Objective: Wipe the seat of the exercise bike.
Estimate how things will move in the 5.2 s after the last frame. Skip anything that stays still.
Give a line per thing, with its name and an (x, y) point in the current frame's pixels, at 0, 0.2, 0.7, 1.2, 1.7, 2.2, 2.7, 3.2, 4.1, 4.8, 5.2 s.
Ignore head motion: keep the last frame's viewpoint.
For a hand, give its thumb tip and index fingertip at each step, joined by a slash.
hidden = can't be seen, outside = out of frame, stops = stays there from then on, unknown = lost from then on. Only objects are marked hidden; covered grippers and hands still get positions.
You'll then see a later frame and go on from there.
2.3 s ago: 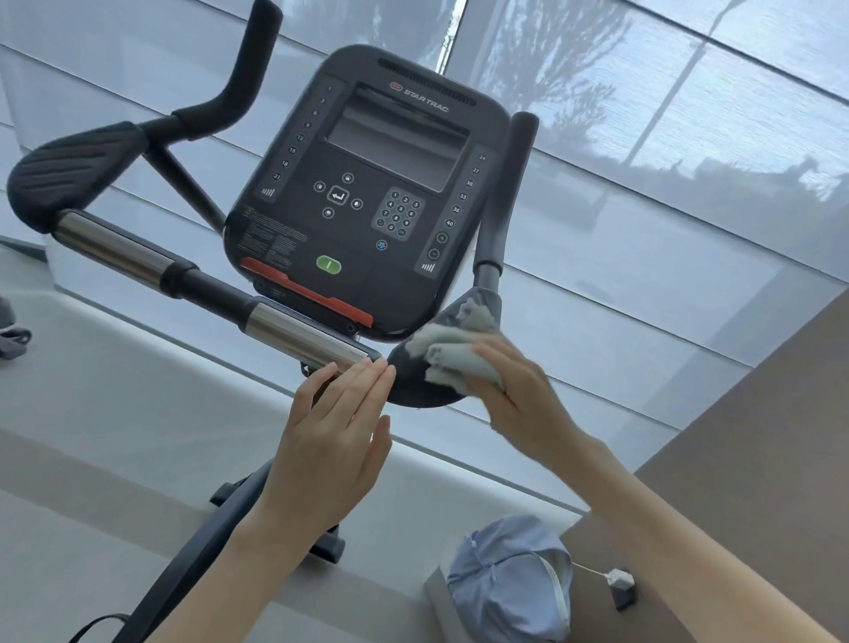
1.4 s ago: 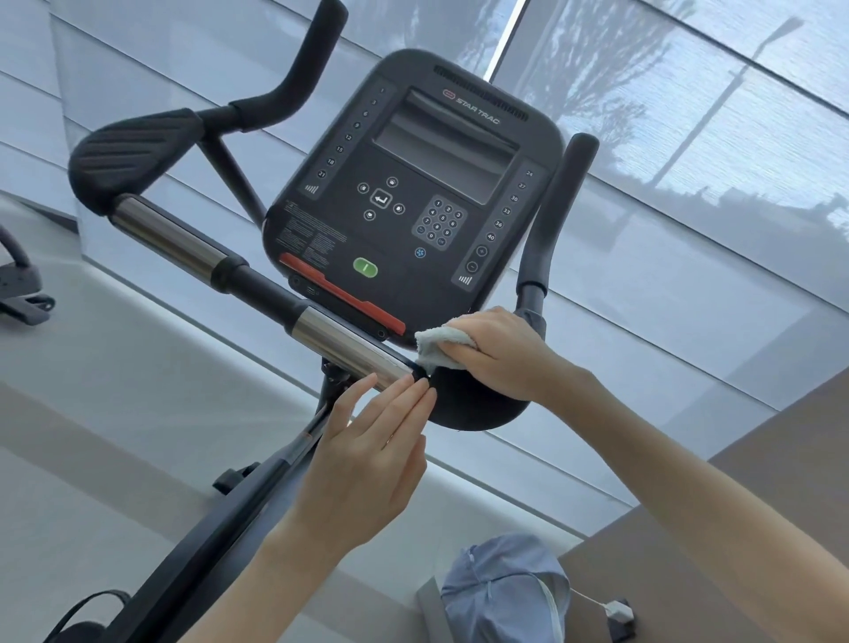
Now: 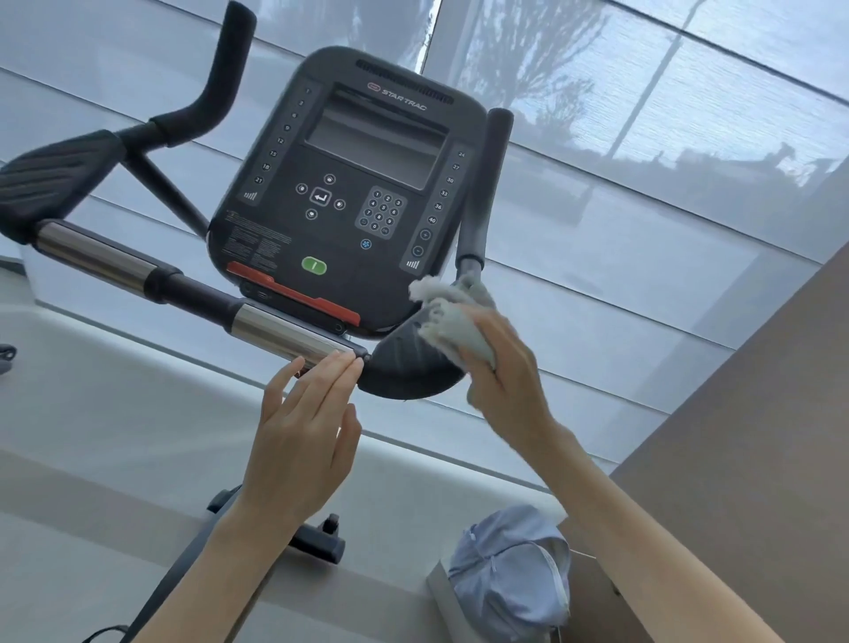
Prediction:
pale grey-green cleaning cloth: (452, 325) (431, 324) (429, 324) (451, 279) (428, 335) (474, 296) (451, 342) (388, 375) (408, 339) (406, 319) (358, 332)
left hand: (355, 398)/(356, 363) (350, 399)/(355, 363) (350, 400)/(355, 364) (352, 398)/(354, 363) (348, 402)/(353, 363) (348, 403)/(353, 364) (338, 409)/(353, 362) (281, 409)/(309, 356) (303, 406)/(317, 355) (271, 390)/(285, 348) (191, 351)/(203, 294)
right hand: (456, 335)/(444, 305) (417, 343)/(415, 309) (411, 338)/(400, 337) (441, 285)/(431, 288) (411, 355)/(399, 358) (474, 289)/(454, 290) (440, 354)/(428, 338) (365, 381)/(364, 360) (382, 355)/(378, 354) (386, 330)/(377, 346) (328, 333)/(342, 347)

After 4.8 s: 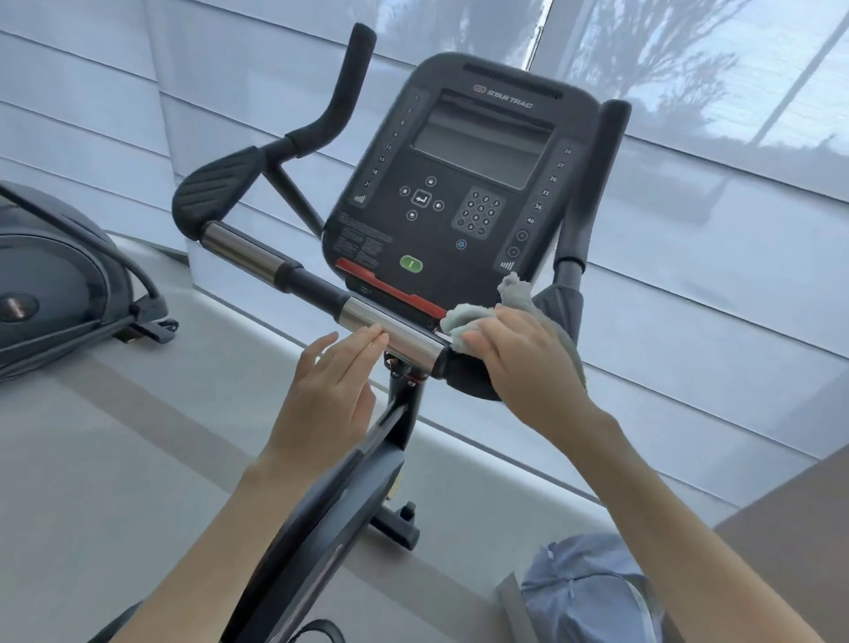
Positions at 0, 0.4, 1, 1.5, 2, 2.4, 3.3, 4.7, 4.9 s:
pale grey-green cleaning cloth: (497, 320) (449, 329) (357, 301) (407, 326) (316, 275) (349, 300) (378, 319) (340, 307) (388, 335)
left hand: (368, 376)/(382, 339) (305, 335)/(318, 286) (296, 328)/(317, 289) (292, 327)/(313, 289) (251, 329)/(267, 293) (273, 340)/(286, 296) (306, 343)/(319, 290) (313, 343)/(313, 289) (310, 345)/(312, 290)
right hand: (476, 329)/(466, 345) (421, 328)/(433, 342) (344, 273)/(339, 300) (394, 351)/(392, 312) (285, 288)/(306, 254) (340, 320)/(341, 277) (383, 342)/(352, 327) (334, 336)/(329, 280) (387, 364)/(377, 307)

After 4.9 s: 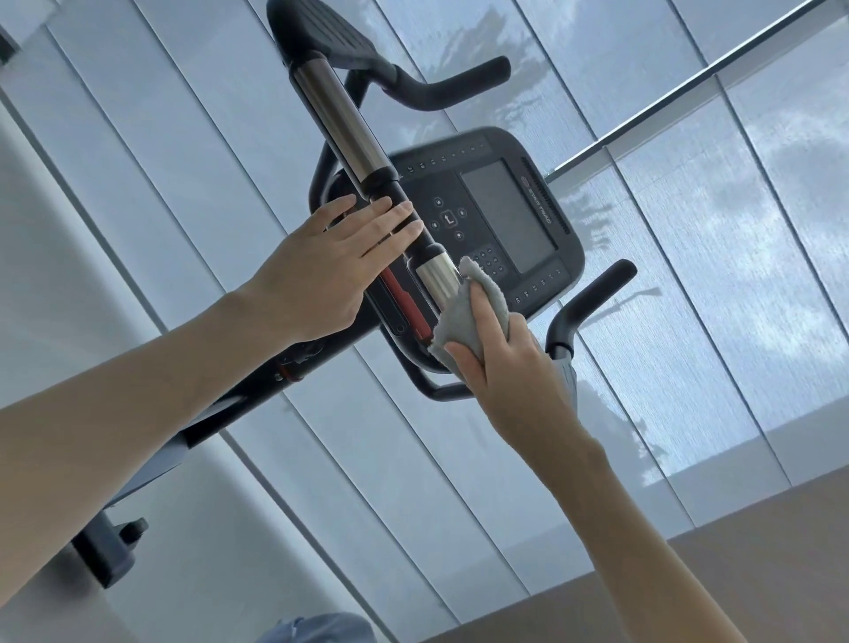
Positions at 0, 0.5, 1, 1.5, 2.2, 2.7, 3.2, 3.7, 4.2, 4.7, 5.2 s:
pale grey-green cleaning cloth: (470, 313) (433, 264) (436, 259) (398, 221) (449, 277) (462, 290) (601, 297) (567, 357) (462, 312) (414, 240) (465, 315)
left hand: (353, 267)/(411, 216) (383, 277)/(411, 220) (386, 268)/(408, 217) (355, 220)/(374, 167) (410, 260)/(421, 233) (401, 257)/(413, 224) (438, 287)/(444, 257) (429, 298)/(433, 262) (394, 253)/(404, 220) (389, 240)/(396, 205) (388, 251)/(396, 219)
right hand: (449, 340)/(473, 280) (413, 279)/(433, 216) (415, 287)/(438, 221) (385, 192)/(389, 176) (429, 293)/(448, 260) (459, 288)/(455, 266) (597, 315)/(599, 292) (542, 353)/(522, 353) (432, 316)/(446, 269) (405, 223)/(414, 204) (430, 320)/(467, 284)

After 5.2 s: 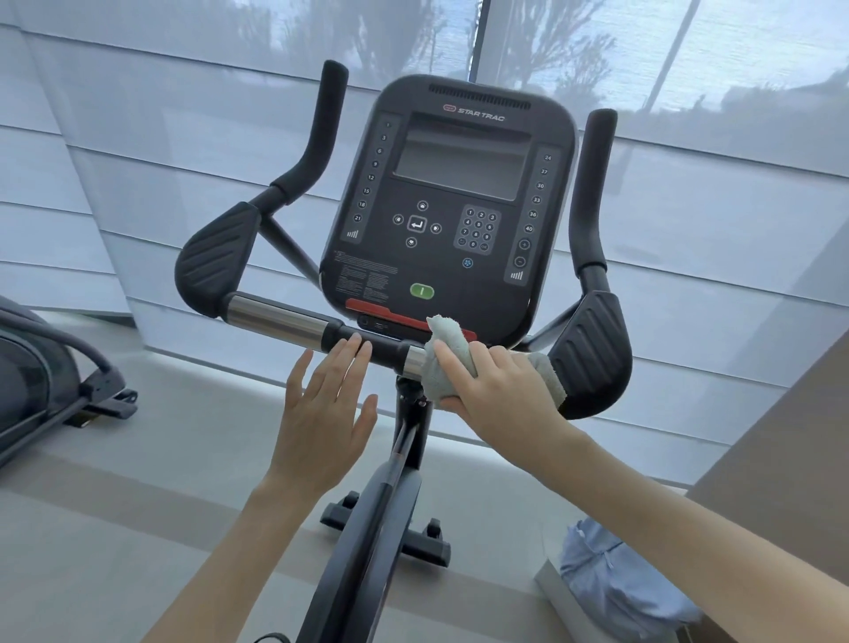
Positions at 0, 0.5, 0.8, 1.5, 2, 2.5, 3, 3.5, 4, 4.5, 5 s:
pale grey-green cleaning cloth: (464, 365) (393, 350) (438, 362) (436, 625) outside hidden outside outside outside outside outside
left hand: (373, 390)/(362, 349) (372, 386)/(359, 345) (401, 396)/(386, 356) outside outside unknown
right hand: (443, 392)/(447, 341) (364, 357)/(367, 318) (416, 382)/(419, 320) outside/(408, 613) outside unknown

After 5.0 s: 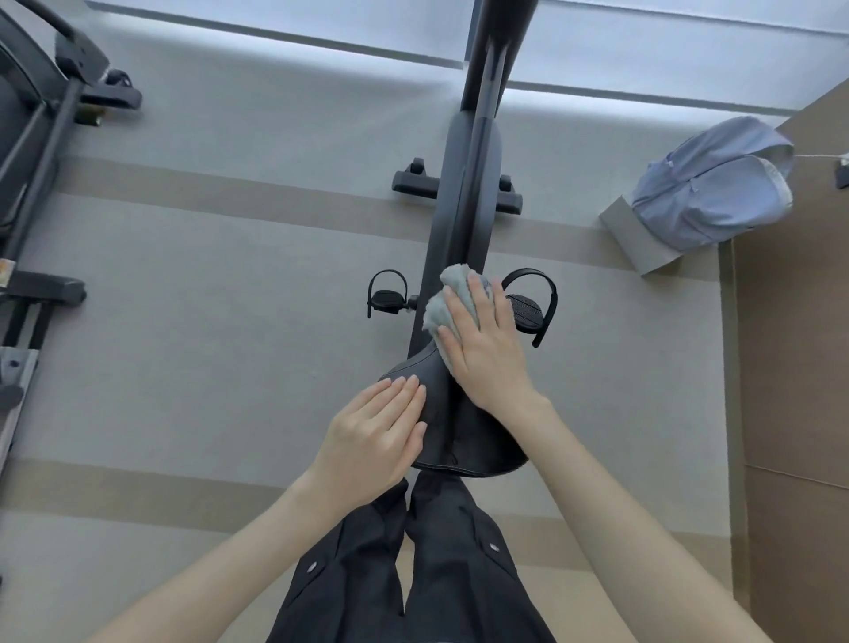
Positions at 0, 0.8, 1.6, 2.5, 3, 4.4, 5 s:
pale grey-green cleaning cloth: (454, 304) (474, 362) (476, 362) (496, 390) (474, 315) (507, 378) (497, 433)
left hand: (416, 411)/(419, 386) (428, 423)/(418, 386) (444, 415)/(423, 384) (448, 401)/(436, 368) (448, 398)/(436, 372) (439, 407)/(438, 372) (419, 400)/(440, 372)
right hand: (441, 323)/(449, 289) (463, 381)/(475, 335) (461, 384)/(479, 338) (488, 406)/(507, 357) (467, 324)/(491, 283) (498, 349)/(494, 365) (471, 428)/(513, 423)

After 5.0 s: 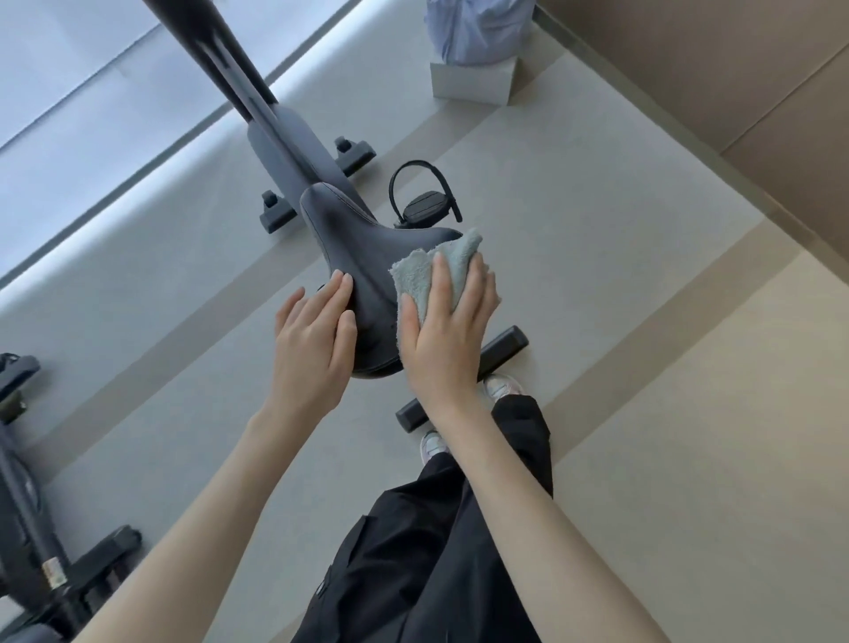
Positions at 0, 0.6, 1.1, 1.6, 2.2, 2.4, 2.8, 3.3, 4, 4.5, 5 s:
pale grey-green cleaning cloth: (435, 278) (425, 294) (426, 297) (440, 294) (455, 273) (442, 286) (445, 256) (415, 239) (322, 224) (318, 239) (309, 276)
left hand: (341, 310)/(345, 278) (336, 311)/(346, 278) (336, 313)/(347, 278) (341, 316)/(354, 285) (340, 307)/(349, 279) (342, 307)/(351, 278) (340, 311)/(349, 280) (338, 311)/(350, 281) (366, 337)/(358, 316) (417, 361)/(391, 338) (410, 374)/(394, 347)
right hand: (409, 293)/(441, 260) (391, 314)/(416, 279) (394, 306)/(431, 280) (404, 303)/(437, 278) (428, 284)/(448, 259) (411, 299)/(432, 274) (433, 262)/(444, 243) (376, 249)/(389, 213) (323, 261)/(303, 228) (304, 287)/(317, 273) (295, 326)/(322, 317)

